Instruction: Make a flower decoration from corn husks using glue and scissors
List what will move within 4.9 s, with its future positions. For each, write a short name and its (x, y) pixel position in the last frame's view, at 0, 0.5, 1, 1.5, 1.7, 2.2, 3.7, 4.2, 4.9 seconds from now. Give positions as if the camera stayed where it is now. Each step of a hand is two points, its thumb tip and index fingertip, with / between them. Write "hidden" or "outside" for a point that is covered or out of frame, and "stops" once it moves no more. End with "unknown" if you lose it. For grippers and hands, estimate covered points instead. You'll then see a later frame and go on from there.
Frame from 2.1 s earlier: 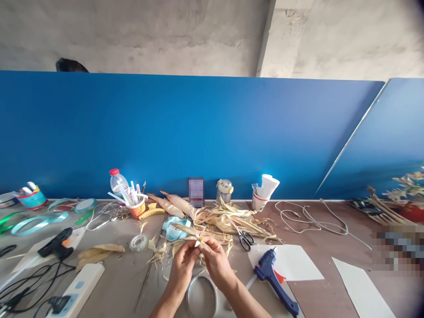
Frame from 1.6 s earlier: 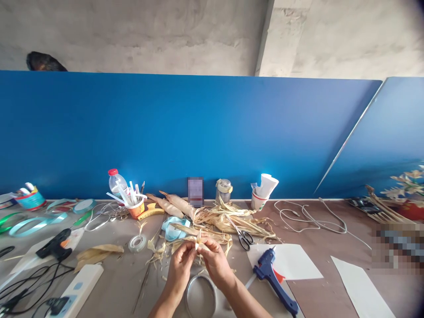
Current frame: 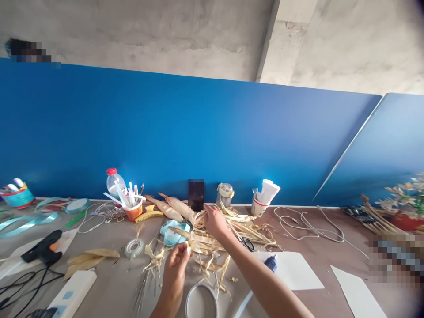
small corn husk flower piece: (189, 246) (191, 246) (191, 244) (198, 245) (199, 246) (191, 250) hidden hidden hidden
left hand: (190, 248)/(189, 249) (192, 249)/(191, 248) (191, 247)/(192, 246) (197, 251)/(198, 255) (197, 251)/(197, 256) (192, 248)/(192, 258) (202, 269)/(208, 262) (190, 250)/(194, 254) (149, 238)/(146, 233)
right hand: (208, 214)/(203, 206) (204, 209)/(200, 199) (199, 245)/(193, 243) (194, 247)/(199, 253) (201, 236)/(205, 243) (226, 187)/(226, 188) (160, 237)/(158, 235) (214, 251)/(209, 253) (207, 250)/(201, 257)

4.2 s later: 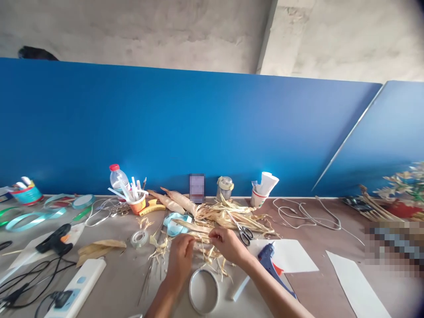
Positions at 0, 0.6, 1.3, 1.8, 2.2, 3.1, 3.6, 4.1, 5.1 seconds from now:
black-handled scissors: (242, 231) (242, 231) (242, 231) (242, 231) (242, 231) (242, 231) (242, 231) (239, 231) (232, 234)
small corn husk flower piece: hidden hidden hidden hidden (185, 227) (178, 226) (187, 232) (189, 232) (193, 232)
left hand: (192, 239)/(196, 242) (153, 229)/(150, 224) (168, 242)/(167, 239) (170, 235)/(171, 236) (183, 232)/(181, 225) (175, 228)/(175, 221) (187, 231)/(186, 231) unknown
right hand: (215, 239)/(210, 241) (208, 238)/(203, 245) (201, 250)/(199, 250) (202, 217)/(200, 218) (200, 228)/(194, 227) (193, 236)/(187, 239) (195, 249)/(191, 257) (244, 232)/(242, 230) (235, 231)/(224, 227)

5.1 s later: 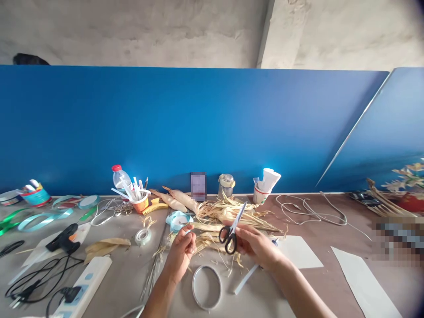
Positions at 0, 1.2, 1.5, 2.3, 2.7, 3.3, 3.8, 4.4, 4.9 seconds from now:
black-handled scissors: (232, 231) (218, 233) (218, 232) (212, 248) (209, 248) (210, 251) (213, 250) (209, 251) (210, 253)
small corn husk flower piece: (194, 230) (202, 236) (209, 241) (196, 234) (199, 237) (200, 240) (199, 238) (200, 241) (200, 243)
left hand: (193, 233)/(193, 229) (201, 236)/(202, 239) (208, 242)/(209, 246) (194, 232)/(195, 235) (198, 237)/(200, 236) (199, 237)/(200, 238) (185, 226)/(197, 235) (200, 238)/(201, 241) (198, 241)/(199, 243)
right hand: (235, 228)/(224, 224) (213, 235)/(212, 229) (211, 235)/(213, 228) (212, 255)/(210, 253) (209, 258)/(210, 257) (206, 256)/(205, 257) (206, 252)/(204, 253) (207, 257)/(207, 260) (207, 260)/(205, 260)

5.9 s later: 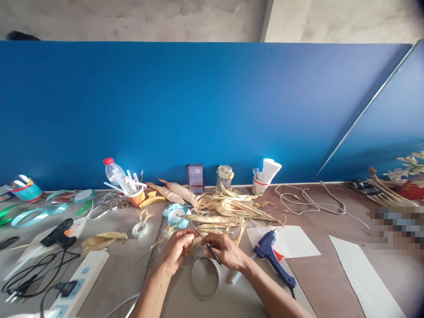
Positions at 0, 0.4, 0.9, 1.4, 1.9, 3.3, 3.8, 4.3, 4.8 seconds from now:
black-handled scissors: (209, 246) (209, 245) (208, 245) (208, 246) (215, 239) (234, 223) stops
small corn husk flower piece: (197, 237) (197, 236) (196, 236) (196, 236) (192, 228) (188, 225) (189, 226) stops
left hand: (194, 236)/(196, 235) (194, 236)/(196, 235) (194, 236)/(196, 235) (195, 236)/(197, 235) (192, 227)/(191, 227) (190, 226)/(189, 230) (191, 226)/(191, 230) stops
right hand: (206, 253)/(201, 251) (207, 252)/(203, 252) (207, 253)/(205, 253) (208, 252)/(206, 255) (215, 238)/(212, 232) (208, 194)/(201, 182) (206, 191)/(199, 181) (212, 205)/(207, 204) (213, 229)/(212, 229)

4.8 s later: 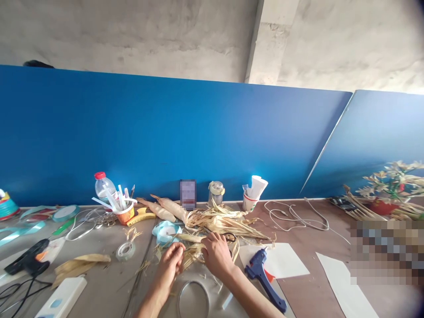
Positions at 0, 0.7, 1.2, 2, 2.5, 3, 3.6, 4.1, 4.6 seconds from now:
small corn husk flower piece: (182, 246) (176, 244) (172, 243) (171, 243) (170, 242) (171, 243) (171, 242) (170, 242) (167, 242)
right hand: (205, 248)/(203, 248) (206, 245)/(199, 248) (197, 238)/(193, 238) (199, 255)/(195, 255) (197, 238)/(192, 231) (196, 249)/(196, 250) (201, 237)/(197, 237) (201, 225)/(198, 226) (203, 257)/(200, 260)

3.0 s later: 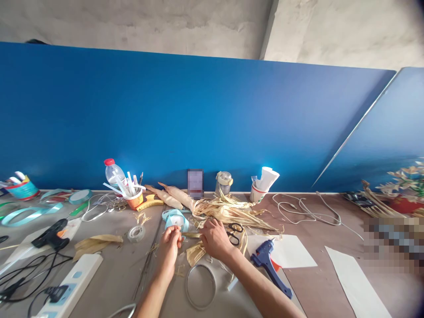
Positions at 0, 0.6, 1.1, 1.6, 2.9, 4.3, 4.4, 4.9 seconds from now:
small corn husk flower piece: (178, 229) (179, 228) (178, 228) (175, 228) (179, 228) (189, 234) (187, 234) (184, 231)
broad dried corn husk piece: (195, 254) (195, 254) (195, 254) (193, 242) (193, 238) hidden hidden hidden
left hand: (180, 228)/(181, 229) (181, 229)/(182, 230) (178, 228)/(179, 228) (176, 227)/(177, 228) (182, 227)/(180, 230) (189, 232)/(189, 232) (187, 231)/(187, 231) (185, 230)/(185, 228)
right hand: (202, 235)/(202, 237) (207, 224)/(203, 224) (208, 213)/(205, 214) (209, 243)/(207, 246) (222, 226)/(214, 215) (195, 241)/(189, 242) (197, 241)/(189, 239) (203, 233)/(197, 232)

